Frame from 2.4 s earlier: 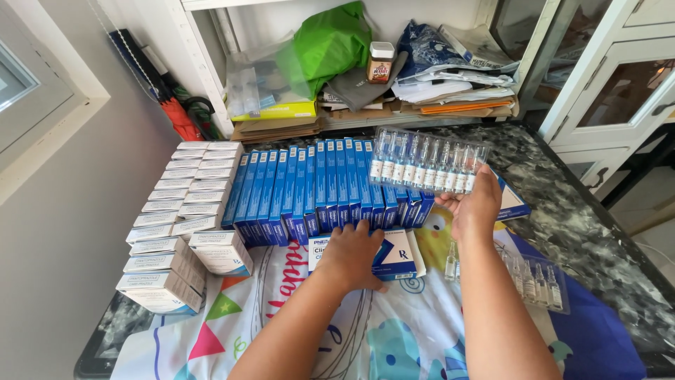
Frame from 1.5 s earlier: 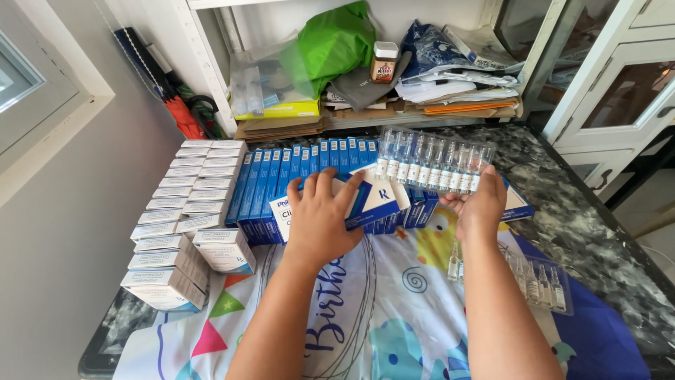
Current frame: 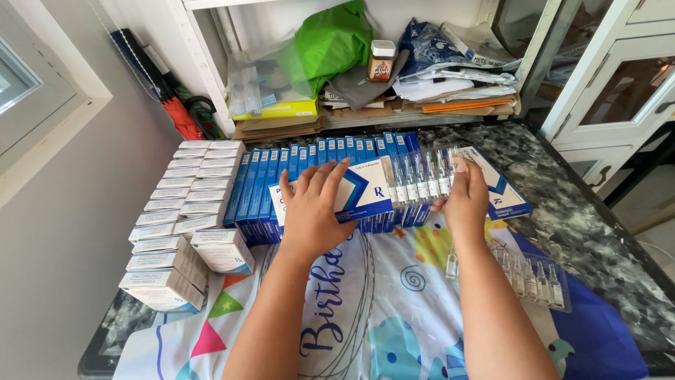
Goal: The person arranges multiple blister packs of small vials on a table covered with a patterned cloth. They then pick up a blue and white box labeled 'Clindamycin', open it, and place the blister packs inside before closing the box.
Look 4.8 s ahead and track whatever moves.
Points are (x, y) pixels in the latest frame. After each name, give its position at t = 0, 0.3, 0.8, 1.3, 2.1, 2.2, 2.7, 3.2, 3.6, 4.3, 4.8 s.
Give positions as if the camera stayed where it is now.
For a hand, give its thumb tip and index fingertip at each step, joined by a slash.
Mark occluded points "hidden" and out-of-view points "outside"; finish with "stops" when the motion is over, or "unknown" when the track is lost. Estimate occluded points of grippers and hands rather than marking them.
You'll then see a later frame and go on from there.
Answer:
left hand: (353, 227)/(345, 160) (364, 230)/(355, 165) (367, 226)/(350, 165) (368, 225)/(352, 166) (368, 227)/(354, 167) (367, 226)/(353, 167) (363, 222)/(349, 165) (360, 225)/(351, 168) (358, 226)/(356, 173) (357, 223)/(349, 169) (355, 221)/(348, 167)
right hand: (460, 164)/(449, 160) (437, 170)/(424, 166) (402, 185)/(397, 167) (410, 181)/(405, 172) (405, 182)/(405, 176) (405, 183)/(405, 180) (399, 193)/(400, 181) stops

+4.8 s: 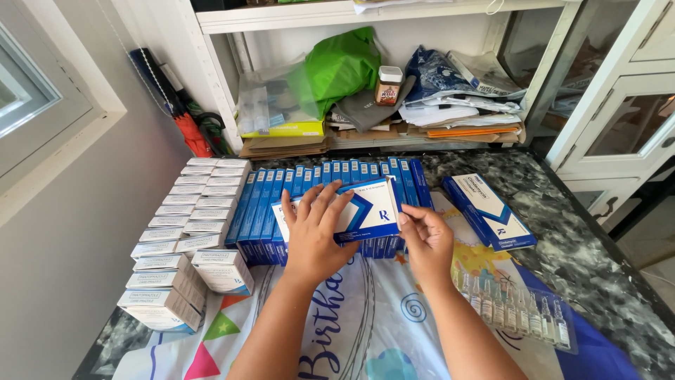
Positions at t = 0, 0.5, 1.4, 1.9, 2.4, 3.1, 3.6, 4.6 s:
blue and white Clindamycin box: (337, 216) (340, 220) (344, 223) (345, 223) (351, 227) (350, 223) (345, 220) (381, 242)
left hand: (356, 245)/(350, 192) (357, 249)/(368, 208) (360, 252)/(372, 214) (363, 254)/(375, 220) (372, 253)/(387, 223) (374, 252)/(386, 219) (372, 244)/(379, 212) (398, 256)/(359, 196)
right hand: (401, 218)/(401, 209) (403, 216)/(404, 211) (406, 218)/(406, 206) (405, 216)/(407, 207) (414, 212)/(416, 216) (404, 214)/(409, 205) (391, 222)/(400, 200) (423, 218)/(425, 201)

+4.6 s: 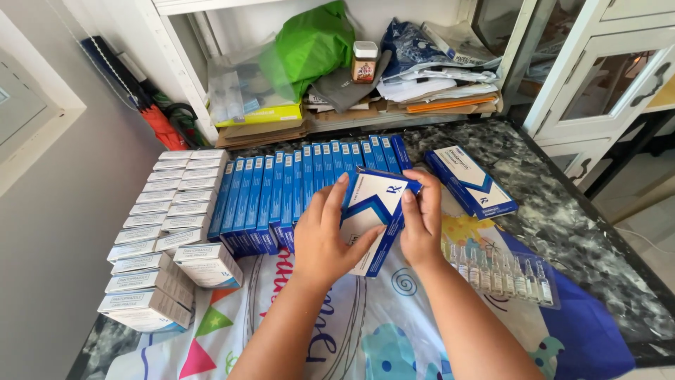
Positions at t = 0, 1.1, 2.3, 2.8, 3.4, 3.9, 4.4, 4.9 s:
blue and white Clindamycin box: (366, 220) (369, 239) (370, 232) (370, 236) (366, 247) (364, 248) (363, 250) (360, 252)
left hand: (384, 232)/(340, 175) (365, 228)/(329, 212) (364, 223)/(336, 201) (364, 225)/(343, 211) (363, 247)/(337, 233) (361, 240)/(338, 229) (364, 242)/(334, 233) (359, 245)/(324, 237)
right hand: (407, 193)/(408, 175) (391, 209)/(404, 191) (386, 205)/(395, 188) (386, 215)/(393, 204) (379, 231)/(399, 229) (365, 238)/(394, 224) (368, 230)/(392, 224) (367, 226)/(388, 212)

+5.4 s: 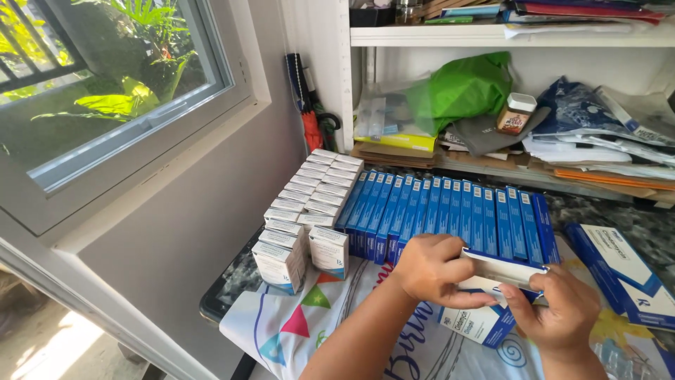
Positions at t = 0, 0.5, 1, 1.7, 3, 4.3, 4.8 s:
blue and white Clindamycin box: (486, 302) (485, 300) (482, 293) (478, 292) (483, 292) stops
left hand: (494, 299)/(450, 275) (487, 287)/(454, 262) (488, 274)/(453, 265) (490, 276)/(449, 266) (501, 293)/(461, 263) (482, 280)/(449, 261) (475, 254)/(467, 233)
right hand: (499, 280)/(532, 289) (505, 283)/(533, 280) (491, 285)/(521, 280) (496, 280)/(526, 270) (500, 277)/(530, 273) (493, 280)/(517, 257) (518, 267)/(522, 250)

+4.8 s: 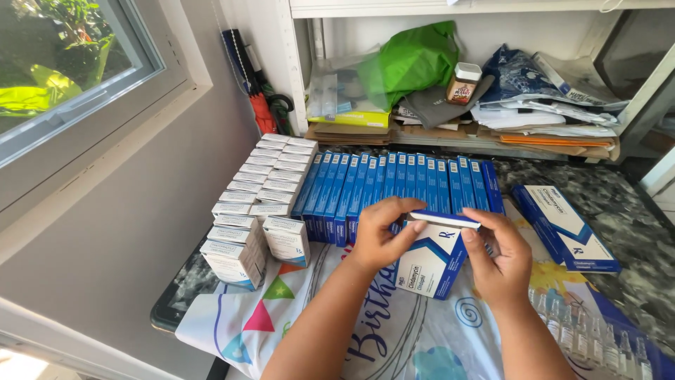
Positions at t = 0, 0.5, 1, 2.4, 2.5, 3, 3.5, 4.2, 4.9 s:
blue and white Clindamycin box: (433, 254) (431, 256) (433, 256) (429, 259) (429, 257) (428, 256) (426, 253) (426, 258) (402, 255)
left hand: (423, 224)/(415, 205) (415, 220)/(417, 218) (419, 218)/(418, 214) (413, 231)/(419, 224) (414, 229)/(421, 223) (410, 240)/(418, 224) (420, 227)/(422, 218) (422, 245)/(440, 207) (416, 233)/(432, 221)
right hand: (464, 231)/(467, 214) (464, 232)/(471, 226) (465, 231)/(472, 224) (461, 233)/(464, 228) (460, 232)/(462, 227) (441, 243)/(451, 226) (444, 232)/(452, 210) (482, 230)/(477, 210) (468, 235)/(476, 207)

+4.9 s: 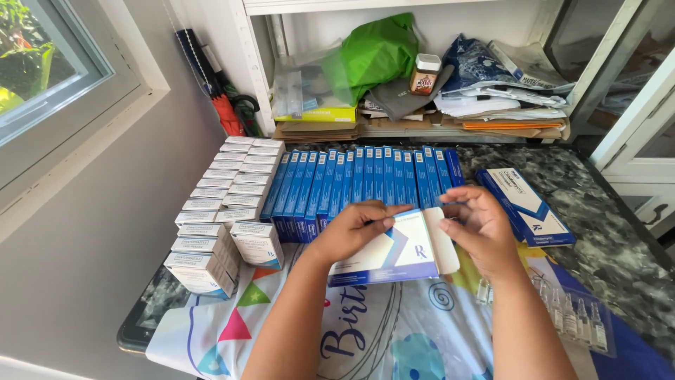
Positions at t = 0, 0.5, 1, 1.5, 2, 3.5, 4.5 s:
blue and white Clindamycin box: (382, 249) (390, 232) (380, 246) (373, 249) (367, 251) (368, 255) (389, 242)
left hand: (395, 226)/(409, 212) (395, 212)/(405, 183) (394, 230)/(405, 211) (386, 231)/(396, 215) (377, 233)/(387, 219) (385, 240)/(392, 224) (390, 221)/(403, 189)
right hand: (444, 224)/(451, 195) (429, 225)/(441, 211) (419, 238)/(429, 232) (421, 239)/(424, 239) (423, 245)/(418, 245) (419, 251)/(420, 248) (449, 212)/(450, 203)

